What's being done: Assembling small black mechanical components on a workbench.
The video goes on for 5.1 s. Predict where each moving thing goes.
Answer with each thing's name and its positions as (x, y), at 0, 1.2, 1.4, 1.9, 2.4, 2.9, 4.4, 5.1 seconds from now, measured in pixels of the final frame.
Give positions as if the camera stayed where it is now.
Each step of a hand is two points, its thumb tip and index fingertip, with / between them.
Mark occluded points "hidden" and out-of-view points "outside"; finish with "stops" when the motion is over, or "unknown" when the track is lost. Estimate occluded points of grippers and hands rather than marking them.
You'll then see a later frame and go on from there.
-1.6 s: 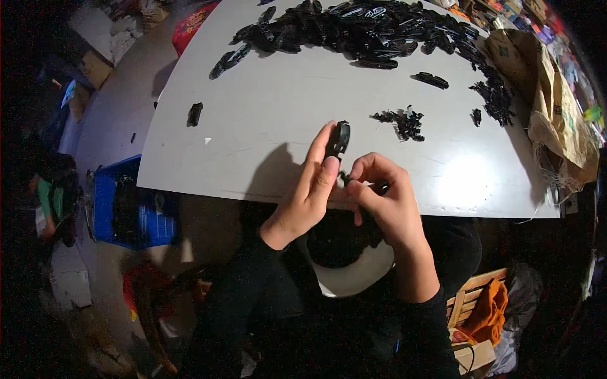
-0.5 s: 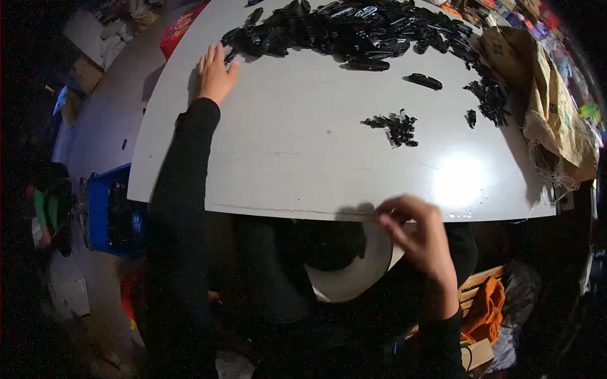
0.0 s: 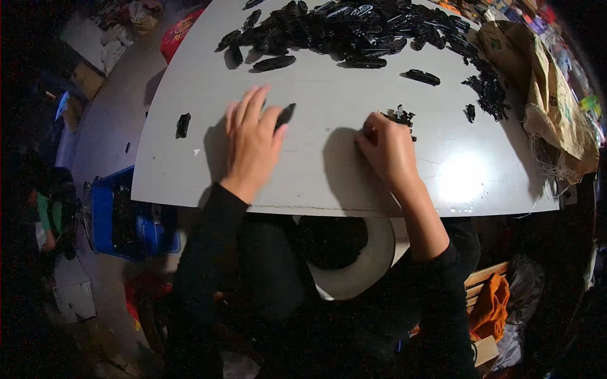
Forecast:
black oval plastic shell: hidden (357, 190) (372, 197) hidden hidden hidden hidden hidden
black oval plastic shell: (284, 117) (253, 130) (253, 130) (268, 116) (325, 146) (359, 171) (422, 209) (412, 232)
black oval plastic shell: hidden hidden hidden hidden hidden hidden (345, 137) (380, 159)
black oval plastic shell: hidden hidden hidden hidden hidden hidden (265, 146) (287, 149)
small black toothed clip: hidden hidden hidden (393, 128) (349, 181) hidden hidden hidden
small black toothed clip: hidden hidden hidden hidden hidden hidden (392, 173) (393, 187)
left hand: (281, 123)/(279, 106) (348, 199)/(352, 158) (353, 210)/(361, 166) (269, 121)/(255, 113) (324, 154)/(327, 136) (349, 196)/(354, 148) (330, 135)/(336, 126) (372, 163)/(378, 146)
right hand: (362, 137)/(370, 133) (357, 187)/(360, 183) (358, 197)/(363, 197) (395, 131)/(402, 130) (352, 182)/(355, 185) (349, 175)/(359, 161) (398, 180)/(400, 177) (393, 194)/(395, 193)

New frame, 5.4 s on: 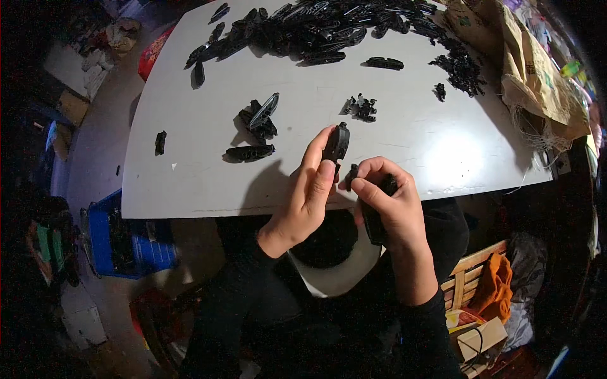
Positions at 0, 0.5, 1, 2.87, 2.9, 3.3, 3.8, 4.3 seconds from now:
black oval plastic shell: (376, 218) (364, 216) (357, 255) hidden hidden hidden hidden hidden
black oval plastic shell: (336, 147) (346, 166) (345, 222) hidden hidden hidden hidden hidden
black oval plastic shell: (250, 153) (250, 153) (250, 153) (330, 180) (330, 181) (333, 178) (337, 176) (341, 173)
black oval plastic shell: (265, 110) (265, 110) (265, 110) (265, 110) (265, 110) (270, 107) (281, 132) (318, 155)
left hand: (327, 160)/(330, 130) (341, 187)/(339, 142) (333, 241)/(342, 202) (323, 198)/(319, 157) (324, 200)/(322, 160) (284, 124)/(266, 97) (277, 136)/(283, 134) (313, 175)/(312, 138)
right hand: (352, 182)/(355, 178) (353, 170)/(354, 170) (335, 227)/(342, 226) (331, 177)/(338, 172) (329, 179)/(335, 177) (349, 111)/(357, 109) (348, 126)/(358, 121) (318, 154)/(327, 158)

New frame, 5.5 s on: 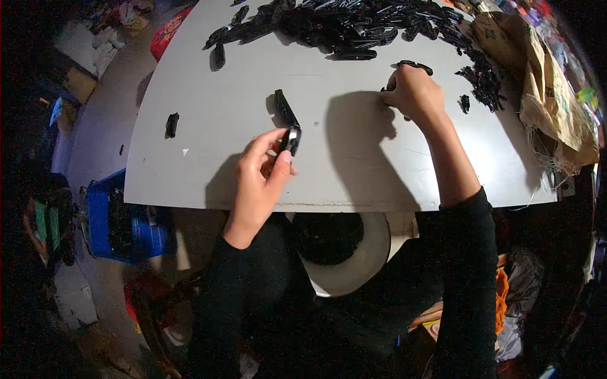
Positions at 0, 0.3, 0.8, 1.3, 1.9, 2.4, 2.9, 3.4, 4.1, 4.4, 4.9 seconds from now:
black oval plastic shell: (289, 143) (300, 155) (306, 156) (313, 163) (351, 199) hidden hidden hidden hidden hidden hidden
black oval plastic shell: (285, 108) (285, 108) (285, 108) (285, 108) (285, 108) (287, 109) (315, 132) (346, 154) (426, 136) (431, 122) (415, 154)
black oval plastic shell: (217, 57) (217, 57) (217, 57) (217, 57) (217, 57) (217, 57) (217, 57) (217, 57) (217, 39) (217, 56) (213, 65)
small black toothed clip: hidden (368, 126) (356, 143) (327, 181) hidden hidden hidden hidden hidden hidden hidden
small black toothed clip: hidden hidden (380, 114) (380, 114) (380, 114) (383, 106) (342, 157) hidden hidden hidden hidden
small black toothed clip: hidden hidden hidden (398, 116) (398, 116) (398, 116) (398, 116) (398, 116) (398, 116) (398, 116) (391, 143)
left hand: (289, 152)/(286, 131) (299, 159)/(303, 140) (303, 163)/(310, 145) (310, 173)/(306, 138) (340, 217)/(345, 167) (281, 118)/(290, 98) (300, 130)/(318, 119) (339, 173)/(342, 125) (272, 25)/(256, 8) (271, 38)/(267, 21) (289, 115)/(297, 80)
right hand: (394, 92)/(401, 96) (394, 110)/(391, 106) (379, 143)/(377, 133) (331, 190)/(333, 187) (341, 202)/(348, 188) (383, 112)/(394, 113) (340, 161)/(346, 162) (339, 155)/(343, 151) (434, 134)/(433, 137) (421, 125)/(420, 113) (391, 153)/(397, 150)

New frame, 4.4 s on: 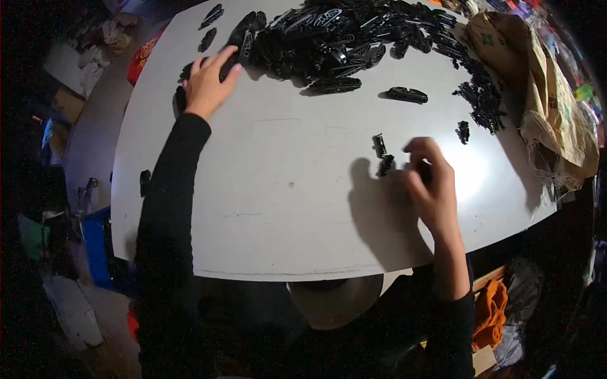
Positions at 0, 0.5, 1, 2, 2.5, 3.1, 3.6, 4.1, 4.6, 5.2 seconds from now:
black oval plastic shell: (423, 174) (402, 215) (388, 300) (377, 295) hidden hidden hidden hidden hidden hidden
black oval plastic shell: hidden (249, 184) (304, 252) (346, 260) (409, 190) hidden hidden hidden hidden hidden
black oval plastic shell: hidden hidden (239, 204) (239, 204) (239, 196) (284, 232) (286, 233) (300, 250) (337, 294) hidden
black oval plastic shell: hidden (204, 138) (218, 141) stops
black oval plastic shell: (180, 99) (170, 122) stops
small black toothed clip: (386, 166) (375, 203) (364, 272) hidden hidden hidden hidden hidden hidden hidden
small black toothed clip: (379, 145) (379, 145) (379, 145) (379, 145) (379, 145) (370, 178) (351, 202) hidden hidden hidden
left hand: (238, 69)/(233, 48) (260, 173)/(263, 135) (284, 231)/(312, 235) (343, 278)/(338, 227) (241, 200)/(228, 179) (292, 237)/(285, 214) (298, 237)/(295, 208) (305, 255)/(295, 204) (325, 299)/(338, 261) (247, 206)/(235, 165)
right hand: (411, 171)/(410, 157) (377, 208)/(383, 204) (365, 270)/(366, 265) (349, 272)/(362, 250) (411, 155)/(406, 161) (383, 186)/(383, 172) (364, 208)/(365, 196) (318, 259)/(317, 253) (327, 295)/(330, 276) (446, 173)/(456, 150)

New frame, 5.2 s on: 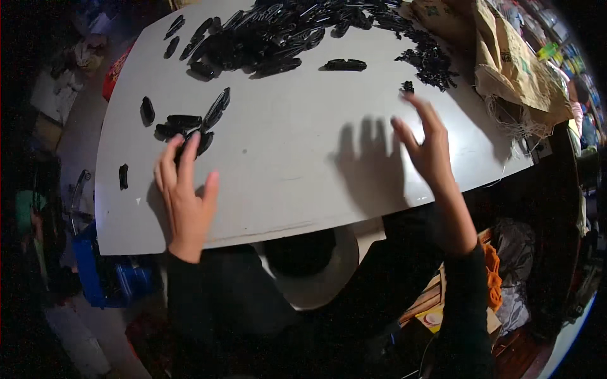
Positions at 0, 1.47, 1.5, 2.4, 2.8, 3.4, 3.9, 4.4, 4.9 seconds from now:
black oval plastic shell: (201, 144) (238, 201) (234, 203) (254, 224) (260, 225) (270, 225) (303, 243) (382, 186) (373, 199)
black oval plastic shell: (184, 144) (232, 188) (229, 190) (229, 188) (229, 188) (229, 188) (229, 188) (228, 200) (266, 215)
black oval plastic shell: (170, 131) (193, 168) (192, 172) (210, 169) stops
black oval plastic shell: (185, 121) (218, 166) (224, 166) stops
bunch of small black clips: (430, 64) (292, 137) (299, 135) stops
small black toothed clip: hidden hidden hidden hidden (338, 185) (338, 185) (338, 185) (363, 179) (342, 187)
left hand: (213, 176)/(199, 137) (240, 198)/(227, 168) (239, 201)/(228, 174) (259, 231)/(255, 210) (265, 232)/(267, 213) (281, 242)/(266, 202) (293, 250)/(292, 209) (241, 205)/(224, 196) (265, 222)/(267, 197)
right hand: (394, 124)/(402, 103) (329, 116)/(318, 100) (337, 124)/(328, 110) (321, 191)/(316, 176) (307, 221)/(307, 213) (288, 240)/(292, 237) (317, 237)/(320, 227) (378, 178)/(375, 165) (344, 192)/(352, 193)

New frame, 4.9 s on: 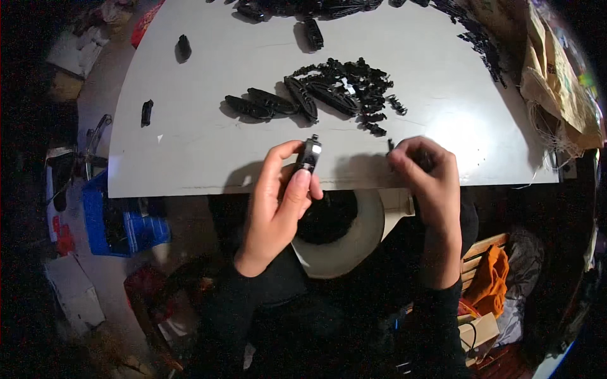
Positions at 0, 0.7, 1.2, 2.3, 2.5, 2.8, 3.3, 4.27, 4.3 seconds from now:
black oval plastic shell: (424, 163) (375, 192) (404, 139) (364, 206) (374, 203) (371, 207) hidden hidden hidden
black oval plastic shell: (307, 161) (343, 177) hidden hidden hidden hidden hidden hidden hidden
black oval plastic shell: (249, 108) (249, 108) (252, 121) (319, 161) (335, 170) (348, 201) hidden hidden hidden
black oval plastic shell: (272, 101) (272, 101) (272, 101) (272, 101) (272, 101) (272, 101) (273, 113) (320, 158) (320, 160)
left hand: (302, 171)/(306, 146) (333, 202)/(338, 156) (244, 130)/(238, 105) (319, 187)/(312, 142) (330, 201)/(330, 147) (339, 226)/(347, 175) (264, 120)/(261, 100) (324, 179)/(316, 129) (324, 180)/(316, 130)
right hand: (390, 154)/(396, 156) (338, 185)/(348, 180) (390, 132)/(395, 121) (339, 200)/(338, 194) (341, 196)/(341, 181) (335, 219)/(341, 204) (380, 126)/(383, 116) (330, 174)/(331, 179) (331, 174)/(331, 179)

